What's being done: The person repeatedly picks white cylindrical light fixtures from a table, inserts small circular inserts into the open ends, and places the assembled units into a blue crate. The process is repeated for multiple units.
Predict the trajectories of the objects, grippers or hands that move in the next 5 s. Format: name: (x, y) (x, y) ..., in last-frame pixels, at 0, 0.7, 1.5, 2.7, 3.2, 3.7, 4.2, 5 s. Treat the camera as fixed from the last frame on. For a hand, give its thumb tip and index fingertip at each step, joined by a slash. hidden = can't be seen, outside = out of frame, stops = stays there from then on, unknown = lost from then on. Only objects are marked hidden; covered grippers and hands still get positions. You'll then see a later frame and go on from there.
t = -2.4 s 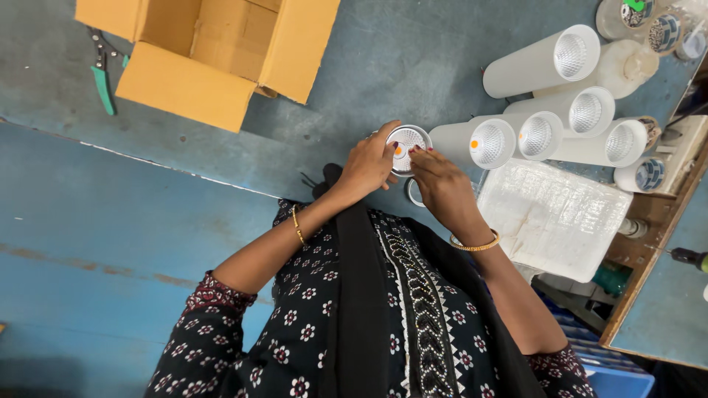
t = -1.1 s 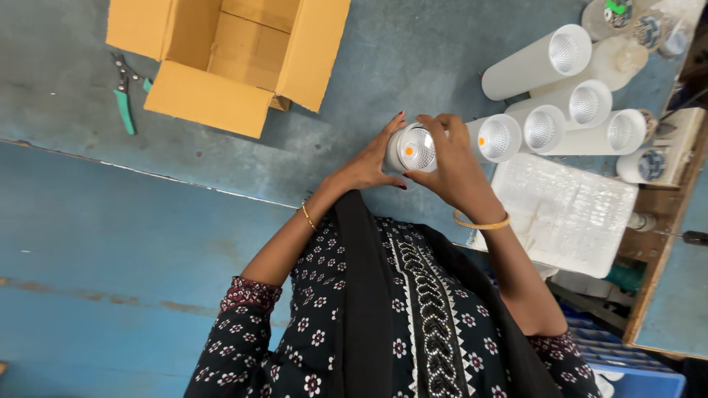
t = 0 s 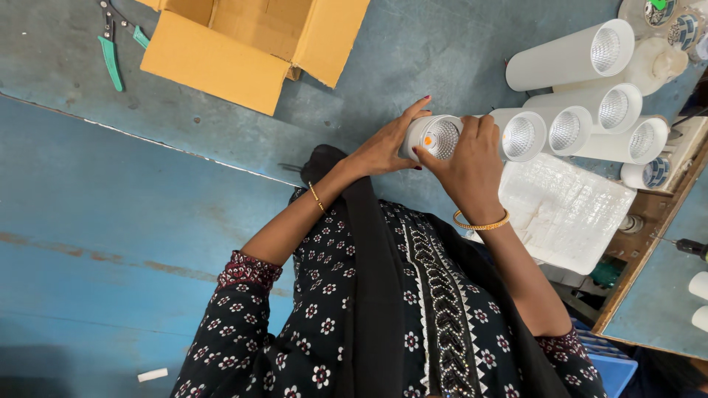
left hand: (419, 172)/(426, 97) (422, 169)/(428, 96) (428, 175)/(443, 119) (427, 161)/(438, 133) (424, 157)/(439, 128) (423, 153)/(435, 125) (420, 150)/(432, 122) (420, 154)/(435, 127)
right hand: (417, 149)/(461, 124) (433, 169)/(442, 111) (447, 154)/(489, 100) (422, 148)/(459, 116) (420, 152)/(454, 111) (437, 158)/(431, 107) (432, 160)/(423, 103) (430, 161)/(439, 106)

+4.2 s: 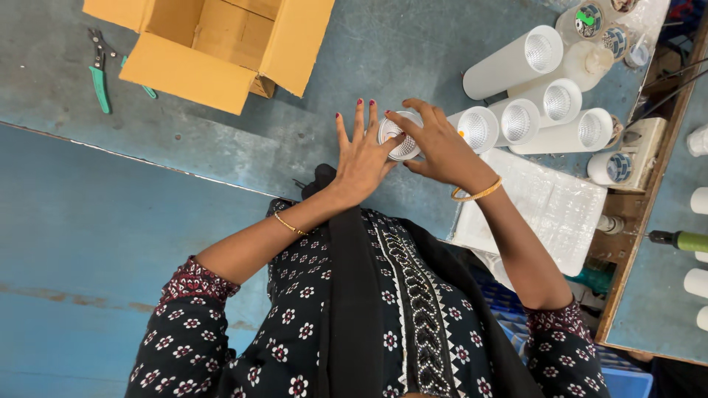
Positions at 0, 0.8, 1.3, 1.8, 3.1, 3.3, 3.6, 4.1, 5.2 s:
white circular ring insert: (400, 135) (404, 138) (404, 138) (407, 137) stops
left hand: (395, 161)/(402, 134) (396, 165)/(406, 138) (397, 164)/(407, 137) (399, 164)/(410, 138) (402, 154)/(418, 137) (402, 154)/(419, 136) (405, 152)/(420, 135) (405, 151)/(418, 135) (399, 154)/(415, 135)
right hand: (403, 166)/(387, 111) (402, 167)/(405, 115) (407, 163)/(393, 116) (408, 168)/(392, 120) (418, 168)/(411, 112) (418, 167)/(418, 114) (408, 161)/(430, 107) (405, 152)/(435, 123) (397, 156)/(419, 114)

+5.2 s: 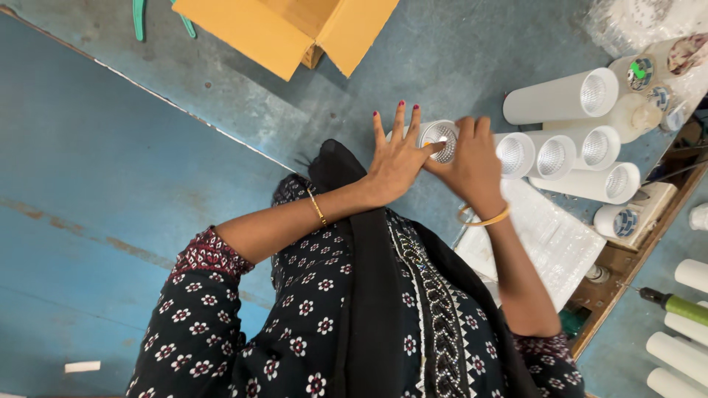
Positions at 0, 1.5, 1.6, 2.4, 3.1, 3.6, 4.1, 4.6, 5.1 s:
white cylindrical light fixture: (423, 140) (418, 139) (416, 142) (418, 143) (420, 147) (418, 151) (422, 153) (418, 154) (415, 155)
white circular ring insert: (441, 143) (434, 141) (434, 144) (436, 145) (439, 151) (438, 155) (435, 156) stops
left hand: (421, 157)/(442, 142) (411, 159)/(434, 141) (411, 160)/(434, 143) (411, 162)/(436, 145) (407, 158)/(436, 153) (419, 160)/(421, 123) (427, 144)/(417, 132) (427, 137)/(412, 136) (411, 153)/(407, 142)
right hand: (421, 160)/(453, 124) (416, 160)/(447, 113) (422, 172)/(432, 117) (430, 174)/(434, 122) (430, 181)/(441, 126) (460, 153)/(445, 146) (451, 158)/(442, 160) (444, 164)/(450, 146) (449, 160)/(444, 154)

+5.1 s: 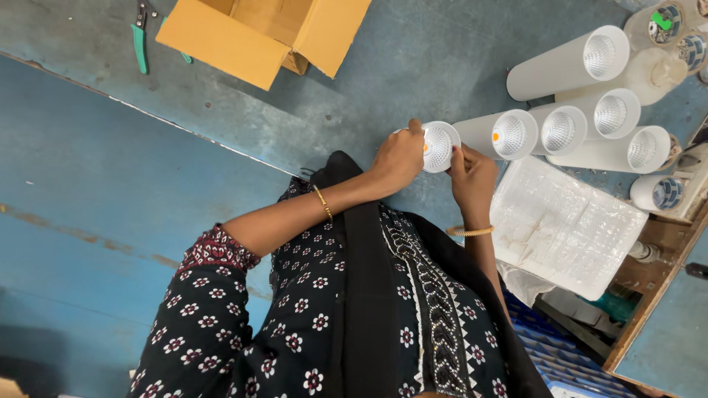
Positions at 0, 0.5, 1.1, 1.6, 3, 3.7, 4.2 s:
white cylindrical light fixture: (421, 146) (423, 147) (418, 145) (421, 144) (404, 188) (408, 125) (405, 123)
white circular ring insert: (438, 147) (438, 147) (435, 147) (438, 144) (454, 189) (415, 123) (412, 119)
left hand: (417, 145)/(411, 134) (445, 156)/(433, 120) (426, 149)/(420, 119) (417, 147)/(424, 111) (427, 217)/(454, 157) (413, 149)/(420, 94) (402, 146)/(404, 91)
right hand: (455, 147)/(451, 142) (460, 151)/(451, 142) (457, 148)/(456, 140) (458, 133)/(456, 126) (452, 180)/(464, 171) (400, 143)/(423, 103) (418, 133)/(429, 116)

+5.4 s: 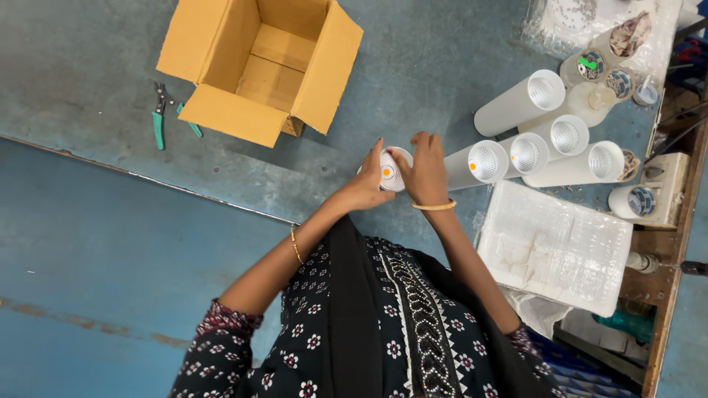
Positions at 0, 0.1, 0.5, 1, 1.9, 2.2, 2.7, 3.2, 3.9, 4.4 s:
left hand: (394, 192)/(379, 135) (394, 198)/(374, 134) (397, 191)/(387, 140) (401, 188)/(391, 137) (396, 190)/(406, 161) (392, 188)/(403, 161) (394, 193)/(403, 165) (388, 186)/(395, 164) (391, 199)/(389, 170) (392, 207)/(390, 160)
right hand: (391, 152)/(415, 141) (381, 171)/(409, 135) (405, 188)/(381, 159) (403, 186)/(380, 158) (426, 181)/(433, 139) (423, 176)/(422, 138) (418, 166)/(414, 142) (410, 176)/(406, 137) (419, 186)/(404, 165) (413, 198)/(399, 176)

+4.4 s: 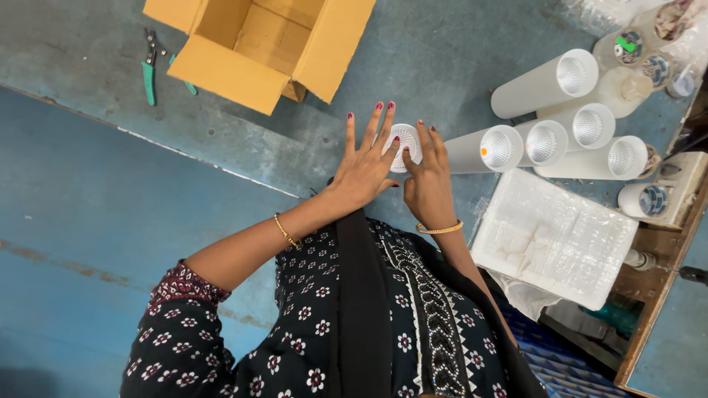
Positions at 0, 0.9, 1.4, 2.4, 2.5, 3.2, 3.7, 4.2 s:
left hand: (394, 185)/(396, 136) (395, 179)/(393, 121) (403, 182)/(404, 126) (410, 180)/(409, 127) (408, 181)/(408, 128) stops
right hand: (416, 178)/(404, 153) (381, 165)/(413, 119) (399, 174)/(415, 123) (402, 167)/(425, 125) (401, 168)/(427, 125) (406, 179)/(411, 124) (398, 170)/(421, 121) (413, 180)/(393, 133)

